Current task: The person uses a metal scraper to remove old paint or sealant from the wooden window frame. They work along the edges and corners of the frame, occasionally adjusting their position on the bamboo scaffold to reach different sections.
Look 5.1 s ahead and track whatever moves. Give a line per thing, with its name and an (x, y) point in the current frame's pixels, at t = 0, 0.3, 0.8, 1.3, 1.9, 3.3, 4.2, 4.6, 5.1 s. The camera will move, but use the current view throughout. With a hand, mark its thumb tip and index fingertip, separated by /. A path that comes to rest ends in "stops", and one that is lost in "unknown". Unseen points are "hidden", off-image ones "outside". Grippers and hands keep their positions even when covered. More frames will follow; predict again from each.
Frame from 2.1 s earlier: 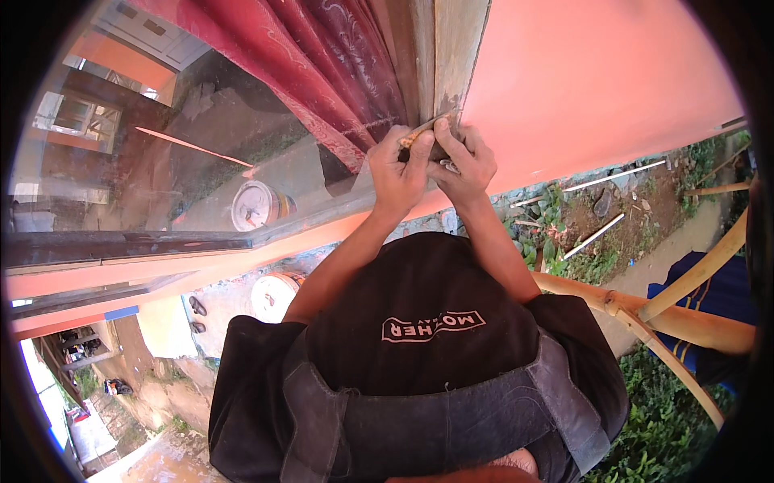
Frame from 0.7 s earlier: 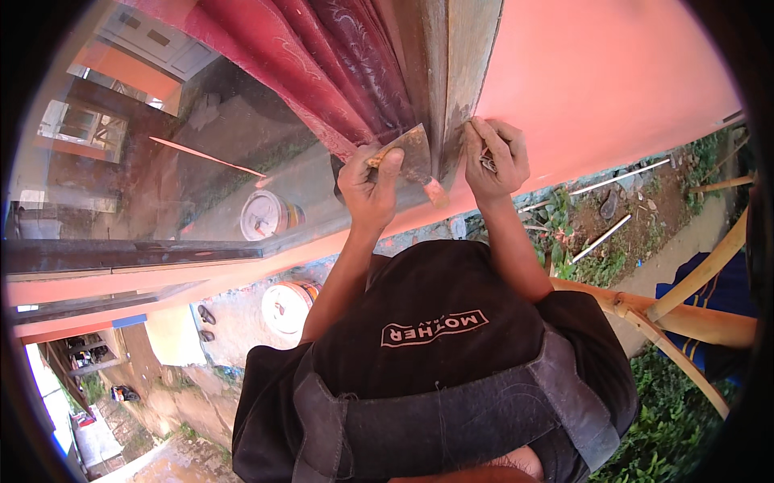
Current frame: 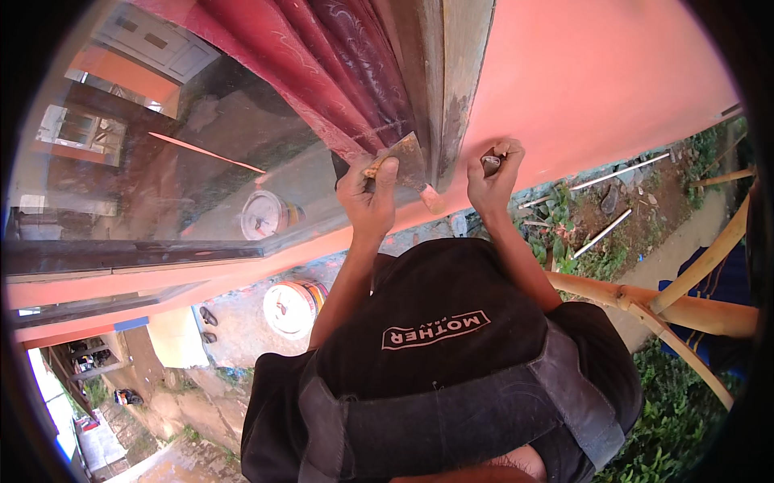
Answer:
metal scraper with wooden handle: (409, 167) (395, 176) (386, 187) (382, 202) (380, 202) (376, 210) (369, 204) (377, 201) (384, 193)
folded piece of sandpaper: (491, 162) (491, 153) (479, 139) (492, 154) (479, 145) (536, 134) (483, 97) (488, 102) (473, 142)
left hand: (391, 161)/(388, 165) (378, 171)/(375, 175) (367, 184)/(368, 183) (361, 197)/(362, 204) (358, 197)/(359, 203) (356, 203)/(357, 210) (349, 197)/(353, 199) (359, 192)/(356, 201) (368, 185)/(364, 191)
right hand: (476, 149)/(487, 152) (465, 125)/(483, 120) (467, 112)/(473, 113) (472, 130)/(480, 131) (467, 116)/(474, 114) (525, 116)/(532, 114) (464, 80)/(478, 87) (469, 89)/(481, 98) (460, 131)/(468, 138)

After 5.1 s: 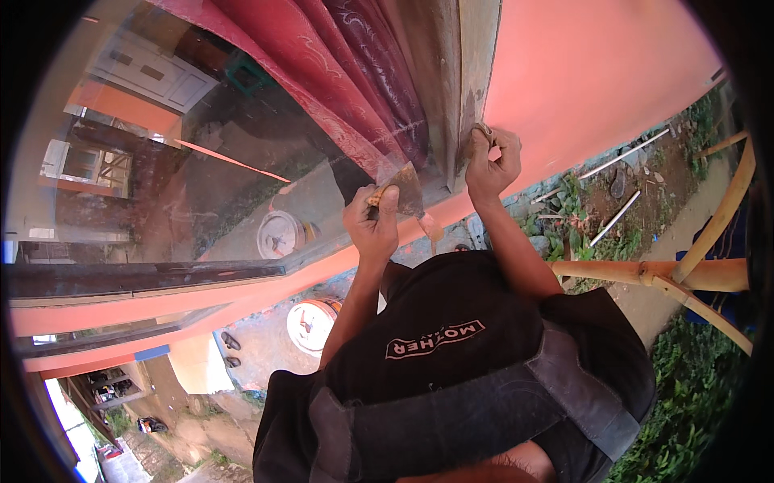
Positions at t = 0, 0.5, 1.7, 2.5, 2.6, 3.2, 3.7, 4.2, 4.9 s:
metal scraper with wooden handle: (408, 196) (413, 194) (417, 206) (417, 198) (417, 197) (416, 198) (453, 154) (456, 152) (454, 147)
folded piece of sandpaper: (486, 138) (495, 99) (481, 143) (460, 168) (454, 159) (480, 146) (472, 180) hidden hidden
left hand: (392, 189)/(387, 196) (398, 186)/(393, 195) (401, 199)/(398, 201) (398, 190)/(396, 193) (398, 190)/(396, 192) (398, 192)/(397, 193) (442, 146)/(436, 149) (449, 141)/(443, 150) (447, 136)/(442, 145)
right hand: (473, 128)/(481, 135) (476, 92)/(486, 100) (469, 129)/(479, 137) (448, 159)/(463, 158) (444, 153)/(460, 152) (472, 140)/(485, 134) (445, 178)/(467, 132) (452, 173)/(470, 132) (451, 168)/(465, 133)

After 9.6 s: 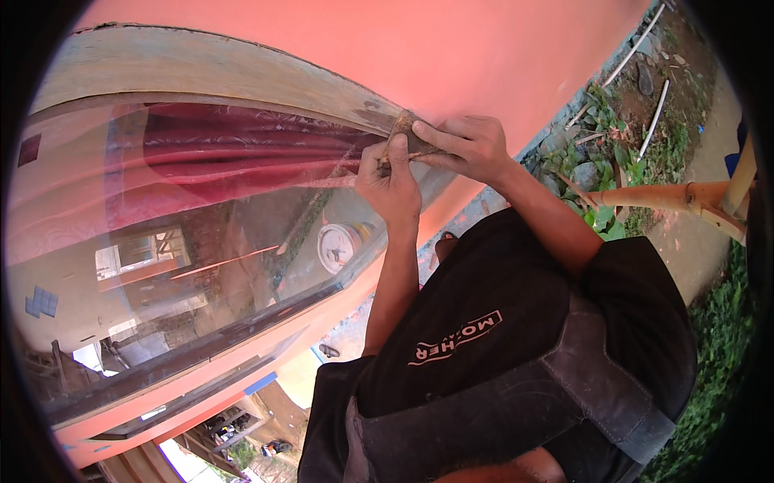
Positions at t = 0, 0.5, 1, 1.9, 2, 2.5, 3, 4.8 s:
metal scraper with wooden handle: (415, 140) (417, 143) (403, 144) (385, 205) (390, 200) (414, 162) (400, 140) (401, 141)
folded piece of sandpaper: hidden hidden hidden (463, 179) (475, 171) (446, 170) hidden hidden
left hand: (398, 139)/(401, 143) (400, 139)/(403, 145) (377, 148)/(380, 155) (357, 204)/(362, 210) (365, 197)/(369, 202) (397, 160)/(396, 165) (388, 133)/(391, 135) (383, 131)/(389, 140)
right hand: (422, 158)/(413, 126) (427, 159)/(416, 126) (419, 159)/(415, 114) (457, 163)/(438, 152) (462, 163)/(450, 146) (421, 189)/(413, 126) (412, 164)/(393, 118) (401, 169)/(387, 120)

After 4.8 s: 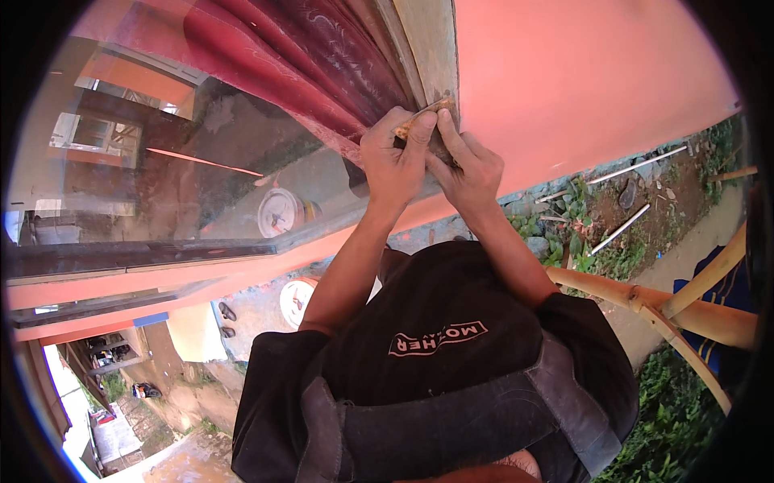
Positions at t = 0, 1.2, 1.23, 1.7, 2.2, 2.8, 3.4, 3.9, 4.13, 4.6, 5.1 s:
metal scraper with wooden handle: (435, 130) (434, 119) (434, 120) (437, 115) (439, 122) (437, 114) (441, 119) (441, 122) stops
left hand: (431, 113)/(425, 124) (430, 105)/(429, 112) (430, 107)/(430, 113) (433, 103)/(433, 110) (435, 109)/(436, 114) (435, 102)/(433, 110) (437, 106)/(436, 116) (439, 109)/(435, 122) stops
right hand: (415, 154)/(435, 107) (421, 137)/(434, 101) (421, 139)/(435, 102) (424, 136)/(437, 96) (428, 141)/(439, 101) (431, 131)/(440, 90) (429, 137)/(441, 98) stops

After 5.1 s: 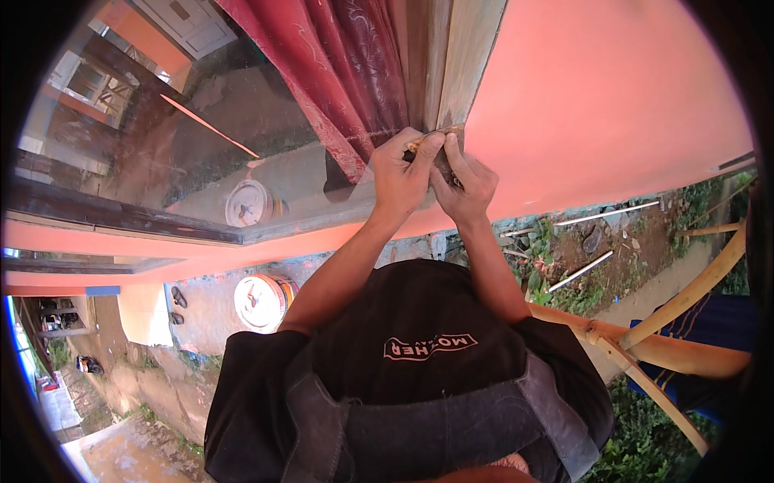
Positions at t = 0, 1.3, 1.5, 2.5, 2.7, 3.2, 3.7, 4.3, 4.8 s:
metal scraper with wooden handle: (439, 149) (437, 147) (436, 157) (387, 181) (355, 190) (291, 228) (276, 239) (289, 236) (291, 231)
folded piece of sandpaper: (453, 180) (453, 177) (456, 175) (473, 160) (468, 165) (462, 166) (464, 163) (506, 106) (487, 126)
left hand: (441, 134)/(434, 146) (440, 135)/(432, 147) (439, 143)/(432, 155) (376, 169)/(366, 182) (343, 179)/(334, 193) (286, 214)/(276, 224) (272, 224)/(260, 231) (287, 223)/(274, 226) (285, 213)/(274, 220)
right hand: (424, 161)/(444, 128) (425, 160)/(443, 131) (426, 165)/(443, 136) (465, 158)/(493, 143) (457, 165)/(477, 155) (472, 154)/(475, 154) (470, 148)/(476, 147) (495, 99)/(505, 98) (481, 115)/(491, 114)

